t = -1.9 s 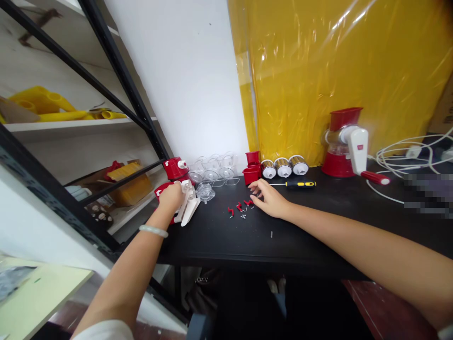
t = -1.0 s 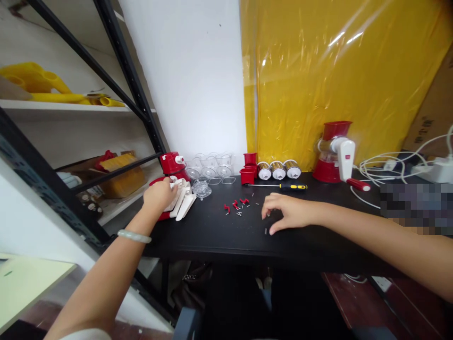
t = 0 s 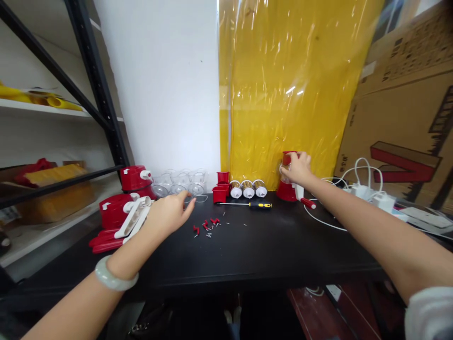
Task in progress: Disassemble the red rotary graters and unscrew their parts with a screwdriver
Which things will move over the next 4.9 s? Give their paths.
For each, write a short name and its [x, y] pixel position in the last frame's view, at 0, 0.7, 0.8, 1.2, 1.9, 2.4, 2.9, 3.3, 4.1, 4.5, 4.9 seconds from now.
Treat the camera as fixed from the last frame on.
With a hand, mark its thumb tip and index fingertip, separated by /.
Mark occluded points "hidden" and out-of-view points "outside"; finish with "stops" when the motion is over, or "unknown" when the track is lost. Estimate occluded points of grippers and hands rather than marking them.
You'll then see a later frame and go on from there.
red grater base: [287, 192] [287, 191] [286, 191] [284, 201] [279, 231] [264, 229] [241, 230] stops
clear grater housing: [287, 173] [287, 172] [287, 172] [285, 179] [277, 203] [268, 199] [253, 196] [246, 198] [246, 185] stops
red food pusher: [290, 158] [291, 157] [291, 157] [289, 160] [279, 174] [272, 174] [258, 177] [249, 178] [219, 169] [220, 176] [220, 179]
white crank with red grip: [299, 192] [299, 191] [298, 191] [300, 201] [305, 238] [237, 217] [219, 209] [213, 212] stops
metal grating drum: hidden hidden hidden hidden [273, 205] [262, 200] [251, 196] [245, 198] [249, 203] stops
left hand: [194, 201]/[189, 197] [195, 203]/[191, 201] [197, 203]/[193, 200] [225, 205]/[222, 203] [284, 191]/[273, 181] [270, 200]/[263, 182] [241, 198]/[251, 177] [234, 198]/[243, 179] [226, 174]/[215, 163] [226, 183]/[214, 174] [226, 186]/[213, 172]
right hand: [280, 168]/[288, 156] [284, 171]/[295, 169] [285, 171]/[297, 168] unknown

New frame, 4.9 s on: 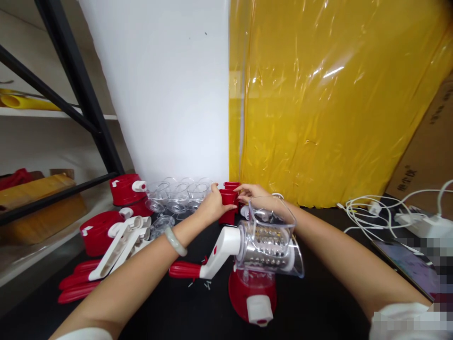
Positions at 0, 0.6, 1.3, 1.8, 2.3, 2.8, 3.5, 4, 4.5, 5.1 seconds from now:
white crank with red grip: [218, 257] [218, 257] [229, 236] [230, 237] [231, 237] [231, 239] [183, 262] [185, 259] [186, 260] [184, 255]
metal grating drum: [268, 248] [268, 248] [268, 240] [270, 245] [271, 244] [273, 246] [281, 250] [311, 215] [296, 207] [296, 210]
left hand: [236, 206]/[220, 185] [231, 202]/[219, 187] [238, 249]/[238, 231] [241, 245]/[238, 237] [239, 242]/[238, 238] [241, 245]/[240, 240] [197, 211]/[206, 227] [197, 215]/[205, 229] [199, 217]/[208, 231] [203, 215]/[198, 225]
right hand: [238, 200]/[234, 194] [250, 187]/[246, 181] [289, 274]/[282, 254] [282, 277]/[266, 254] [282, 274]/[269, 258] [280, 272]/[270, 257] [289, 270]/[279, 261] [308, 196]/[313, 205] [294, 192]/[298, 193] [290, 197]/[290, 183]

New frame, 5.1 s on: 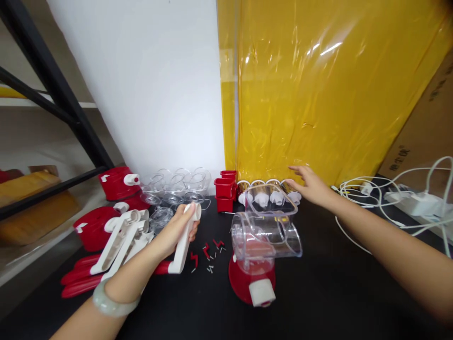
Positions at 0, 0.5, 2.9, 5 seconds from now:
clear grater housing: [265, 231] [264, 243] [261, 237] [268, 246]
white crank with red grip: [183, 246] [172, 258] [163, 270] [163, 270]
left hand: [199, 206]/[195, 215] [206, 226]/[193, 230] [237, 282]/[265, 264] unknown
right hand: [286, 182]/[286, 169] [254, 226]/[259, 182] [268, 228]/[247, 205] [278, 234]/[260, 205]

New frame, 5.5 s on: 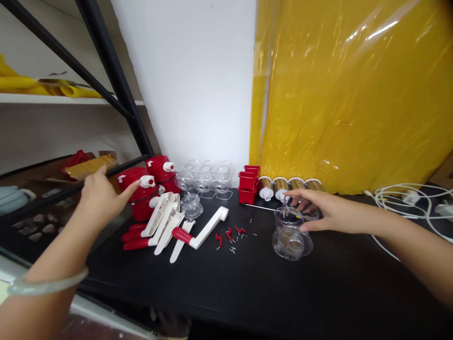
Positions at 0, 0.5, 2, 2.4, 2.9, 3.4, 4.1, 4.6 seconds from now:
clear grater housing: [293, 231] [334, 212] [387, 234] stops
white crank with red grip: [206, 230] [215, 220] [215, 219] [215, 219] [216, 213] [221, 214] stops
black and yellow screwdriver: [290, 213] [290, 213] [300, 223] [313, 233] [310, 232] [307, 231] [303, 228] [303, 229]
right hand: [301, 226]/[284, 195] [340, 201]/[324, 175] [301, 216]/[299, 208] [306, 222]/[304, 213] [304, 223]/[303, 215] [303, 223]/[300, 217] stops

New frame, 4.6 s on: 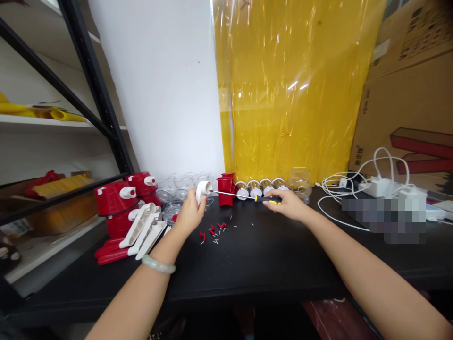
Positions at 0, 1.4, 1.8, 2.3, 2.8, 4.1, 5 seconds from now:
right hand: [265, 204]/[264, 203] [273, 188]/[275, 189] [279, 180]/[275, 190] [276, 183]/[272, 190] [278, 182]/[274, 187] [273, 190]/[275, 185] [276, 185]/[274, 187]

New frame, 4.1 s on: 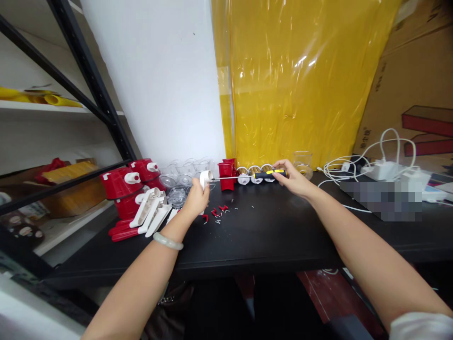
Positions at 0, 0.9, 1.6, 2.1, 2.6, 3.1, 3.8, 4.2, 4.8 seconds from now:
right hand: [272, 173]/[274, 168] [275, 168]/[273, 170] [283, 161]/[278, 166] [282, 161]/[278, 169] [280, 162]/[276, 171] [281, 162]/[278, 171] [277, 173]/[281, 160] [276, 170]/[279, 164] [280, 164]/[278, 165]

